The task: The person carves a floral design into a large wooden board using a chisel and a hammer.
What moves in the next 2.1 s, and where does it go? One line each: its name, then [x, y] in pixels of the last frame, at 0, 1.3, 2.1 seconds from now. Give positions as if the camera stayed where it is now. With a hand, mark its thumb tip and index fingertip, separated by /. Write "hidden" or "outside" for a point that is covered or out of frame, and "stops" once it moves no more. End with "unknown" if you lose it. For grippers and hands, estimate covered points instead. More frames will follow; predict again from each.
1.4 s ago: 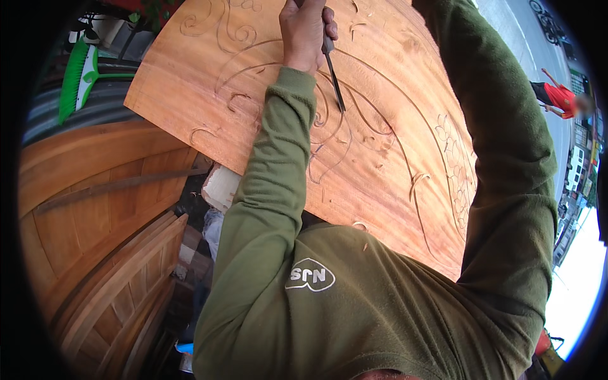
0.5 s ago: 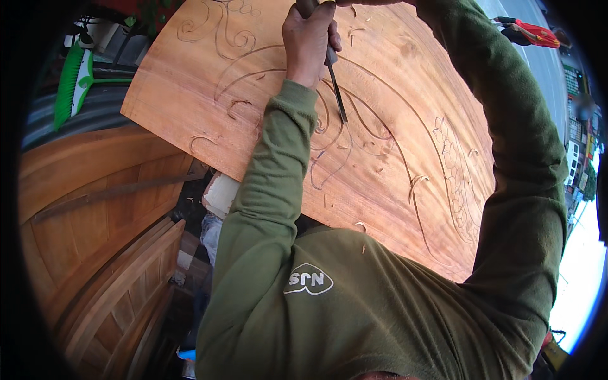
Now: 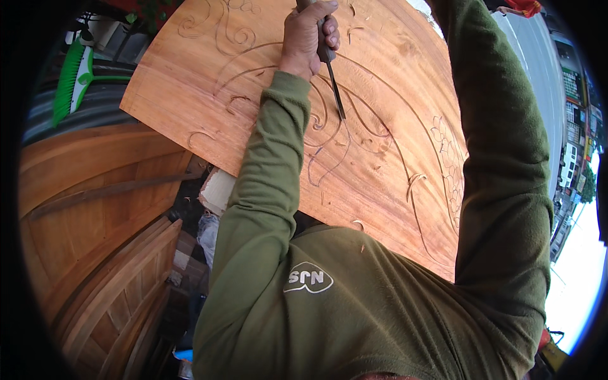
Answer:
wooden-handled chisel: [327, 57] [340, 64] [338, 68]
left hand: outside/[320, 12] [352, 10]/[334, 22] [349, 18]/[337, 25]

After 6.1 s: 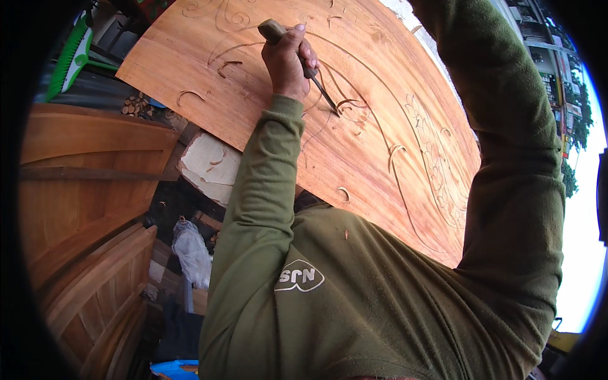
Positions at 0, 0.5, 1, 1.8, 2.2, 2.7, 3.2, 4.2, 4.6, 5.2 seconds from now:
wooden-handled chisel: [306, 69] [303, 73] [312, 82] [314, 184] [283, 174] [287, 166] [304, 222] [315, 185] [367, 162] [352, 126]
claw hammer: hidden hidden hidden [405, 50] [416, 189] [421, 198] stops
left hand: [302, 26]/[297, 41] [295, 32]/[291, 52] [304, 45]/[297, 61] [315, 153]/[308, 157] [299, 176]/[280, 136] [304, 179]/[283, 133] [346, 205]/[317, 150] [279, 150]/[283, 119] [353, 124]/[340, 103] [340, 87]/[324, 69]

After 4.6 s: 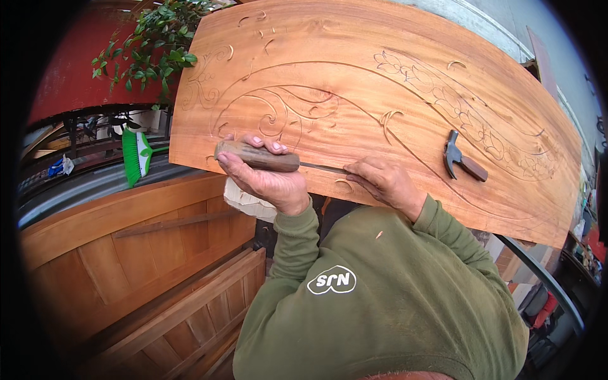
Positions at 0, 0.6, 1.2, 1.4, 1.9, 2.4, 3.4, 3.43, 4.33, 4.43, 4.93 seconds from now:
wooden-handled chisel: [283, 162] [279, 136] [280, 75] [284, 67] [290, 61] [295, 57] [315, 50] [314, 51] [334, 48] [339, 46] [343, 48]
claw hammer: [463, 161] [460, 157] [464, 158] [469, 132] [422, 26] hidden hidden hidden hidden hidden hidden
left hand: [219, 158]/[236, 137] [228, 128]/[240, 111] [239, 52]/[246, 55] [246, 44]/[252, 48] [261, 33]/[260, 41] [286, 28]/[273, 35] [314, 17]/[307, 21] [315, 18]/[308, 20] [345, 19]/[338, 19] [347, 18]/[340, 17] [354, 22]/[346, 20]
right hand: [351, 183]/[349, 169] [462, 162]/[470, 148] [463, 165]/[469, 150] [453, 139]/[467, 115] [400, 37]/[400, 18] [289, 3]/[258, 3] outside outside outside outside outside

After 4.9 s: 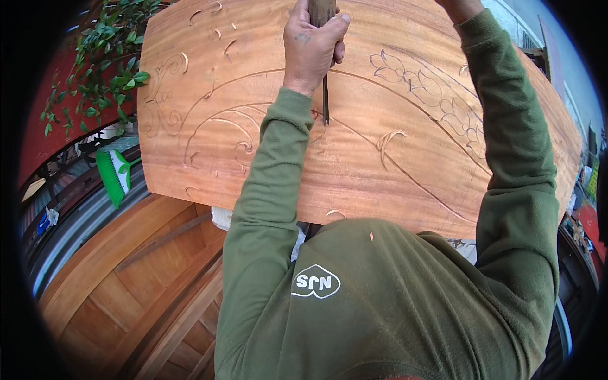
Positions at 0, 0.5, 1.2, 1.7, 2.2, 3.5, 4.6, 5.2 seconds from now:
wooden-handled chisel: [324, 57] [318, 63] [334, 61] [348, 76] [357, 80] [371, 100] [371, 108] [369, 117]
claw hammer: hidden [362, 1] outside outside outside [483, 70] [528, 91] [453, 106]
left hand: [337, 18]/[326, 15] [347, 19]/[335, 16] [363, 25]/[355, 21] [383, 29]/[349, 4] [400, 48]/[374, 29] [424, 81]/[406, 58] [422, 97]/[412, 75] [426, 112]/[417, 88]
right hand: outside [366, 3]/outside outside outside [466, 1]/outside [456, 80]/[465, 60] [504, 78]/[514, 77] [441, 111]/[464, 81]

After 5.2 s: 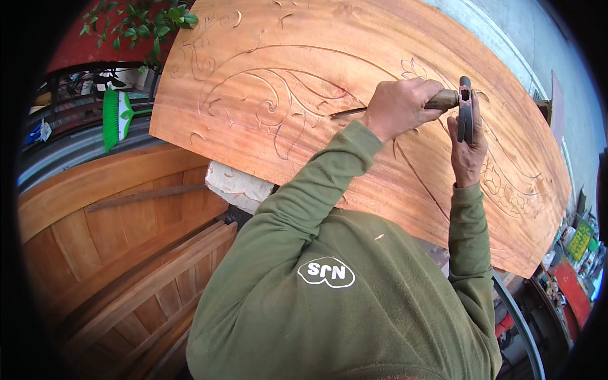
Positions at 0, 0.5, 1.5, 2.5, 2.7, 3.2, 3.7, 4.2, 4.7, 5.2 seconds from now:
wooden-handled chisel: [394, 105] [389, 116] [268, 185] [226, 154] [224, 150] [228, 143] [233, 152] [234, 156] [254, 138] [267, 150]
claw hammer: [465, 114] [502, 142] [435, 183] [428, 188] [427, 189] [428, 191] [429, 194] [427, 201] stops
left hand: [443, 111]/[439, 91] [436, 129]/[437, 104] [285, 184]/[274, 157] [246, 152]/[227, 131] [244, 149]/[224, 128] [246, 145]/[228, 126] [251, 152]/[232, 129] [252, 158]/[230, 127] [264, 138]/[270, 125] [264, 157]/[266, 141]
right hand: [454, 117]/[478, 94] [480, 137]/[494, 126] [429, 190]/[451, 172] [424, 198]/[440, 188] [422, 196]/[439, 186] [422, 193]/[439, 184] [426, 192]/[459, 193] [382, 209]/[415, 219] [328, 238]/[347, 235] [320, 242]/[328, 240]

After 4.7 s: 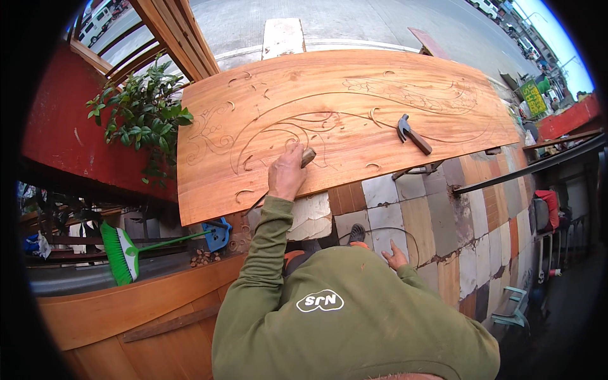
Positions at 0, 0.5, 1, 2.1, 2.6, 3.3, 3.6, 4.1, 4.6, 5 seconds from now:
wooden-handled chisel: [292, 171] [304, 180] [298, 186] [299, 184] [293, 183] [347, 175] [304, 126] [287, 116] [304, 99] [286, 98]
claw hammer: [413, 136] [413, 136] [413, 136] [413, 136] [413, 136] [409, 135] [408, 132] [386, 103] [383, 102] [382, 99]
left hand: [300, 166]/[300, 153] [304, 186]/[299, 173] [299, 195]/[293, 179] [310, 189]/[292, 184] [306, 184]/[288, 183] [365, 165]/[352, 146] [306, 109]/[307, 111] [269, 86]/[283, 89] [300, 65]/[308, 73] [269, 67]/[278, 72]
right hand: [381, 252]/[392, 240] [377, 269]/[381, 265] [377, 260]/[379, 253] [437, 207]/[434, 210] [443, 140]/[444, 139] [409, 142]/[414, 130] [409, 137]/[413, 128] [383, 114]/[381, 107] [377, 115]/[377, 111] [377, 112]/[377, 107]

